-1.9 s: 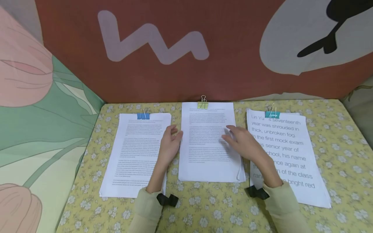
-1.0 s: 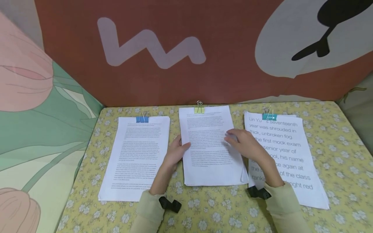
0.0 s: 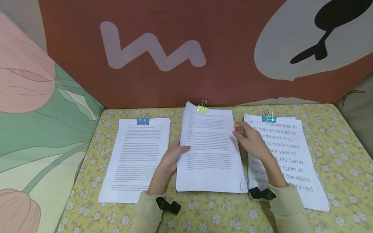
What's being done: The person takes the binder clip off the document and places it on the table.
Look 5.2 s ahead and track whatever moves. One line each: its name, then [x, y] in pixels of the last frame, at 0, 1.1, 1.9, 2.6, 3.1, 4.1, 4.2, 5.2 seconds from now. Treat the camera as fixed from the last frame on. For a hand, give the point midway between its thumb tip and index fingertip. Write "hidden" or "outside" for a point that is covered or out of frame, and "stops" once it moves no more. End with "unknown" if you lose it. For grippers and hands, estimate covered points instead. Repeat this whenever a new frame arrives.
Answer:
stack of small-print pages: [210, 150] [218, 159] [215, 161] stops
yellow binder clip: [202, 109] [208, 113] [206, 117] [206, 118] [208, 118] [210, 119] stops
left hand: [191, 139] [197, 139] [196, 140] [196, 140] [196, 140] stops
right hand: [236, 127] [242, 129] [249, 124] [249, 113] [235, 109] [217, 112] [216, 112] [212, 112]

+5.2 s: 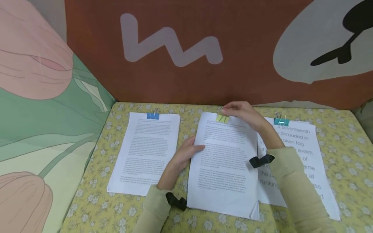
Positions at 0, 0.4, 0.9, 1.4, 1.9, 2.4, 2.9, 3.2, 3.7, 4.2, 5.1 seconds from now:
stack of small-print pages: [225, 164] [225, 164] [225, 165] [221, 159] [216, 154] [216, 154] [215, 154] [214, 153] [213, 154] stops
yellow binder clip: [223, 118] [222, 118] [223, 109] [236, 96] [238, 111] [239, 120] [237, 128] [237, 129] [240, 132] [244, 133] [249, 133]
left hand: [208, 140] [208, 140] [208, 141] [203, 138] [197, 135] [197, 135] [196, 135] [195, 135] [194, 135] stops
right hand: [224, 111] [223, 110] [225, 101] [240, 88] [242, 104] [243, 114] [241, 120] [242, 122] [246, 123] [249, 125] [254, 125]

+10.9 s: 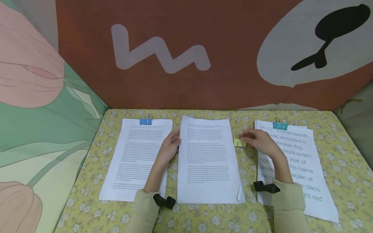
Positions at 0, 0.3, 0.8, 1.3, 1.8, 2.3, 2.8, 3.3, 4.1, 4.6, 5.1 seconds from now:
stack of small-print pages: [139, 159] [139, 159] [139, 159] [139, 159] [139, 159] [139, 159] [140, 156] [139, 156] [165, 145] [181, 146] [171, 157]
blue binder clip: [146, 121] [146, 121] [146, 121] [146, 121] [146, 121] [146, 121] [146, 121] [144, 120] [163, 101] [174, 103] [166, 113]
left hand: [182, 135] [175, 131] [168, 128] [143, 134] [126, 144] [120, 143] [116, 144] [116, 145] [140, 135] [156, 138] [149, 134]
right hand: [242, 138] [244, 137] [235, 124] [195, 131] [162, 148] [158, 149] [167, 142] [167, 141] [185, 125] [197, 123] [194, 122]

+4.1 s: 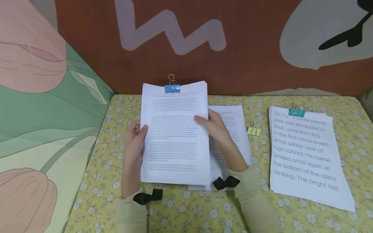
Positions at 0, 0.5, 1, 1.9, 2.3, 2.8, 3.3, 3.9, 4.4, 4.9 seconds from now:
stack of small-print pages: [175, 134] [191, 135] [181, 146] [180, 149] [180, 149] [180, 151] [180, 153] [181, 154] [169, 146] [156, 142]
blue binder clip: [172, 88] [183, 90] [174, 101] [177, 105] [181, 103] [184, 105] [186, 106] [193, 91] [202, 105] [191, 125]
left hand: [148, 124] [165, 126] [157, 122] [161, 124] [160, 123] [161, 124] [166, 129] [168, 132] [152, 128] [131, 126]
right hand: [196, 113] [208, 111] [205, 110] [172, 93] [182, 92] [185, 95] [186, 98] [197, 83] [205, 95] [194, 115]

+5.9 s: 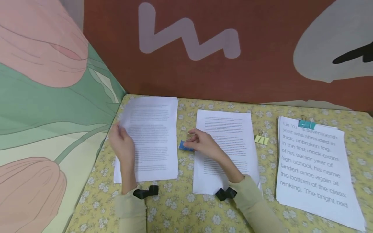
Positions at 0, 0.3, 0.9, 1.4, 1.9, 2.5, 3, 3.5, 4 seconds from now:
stack of small-print pages: [149, 138] [149, 140] [151, 145] stops
left hand: [124, 125] [125, 127] [128, 129] [134, 130] unknown
right hand: [187, 138] [186, 140] [186, 148] [184, 148] [185, 145] [190, 140] [238, 126] [286, 125] [306, 131]

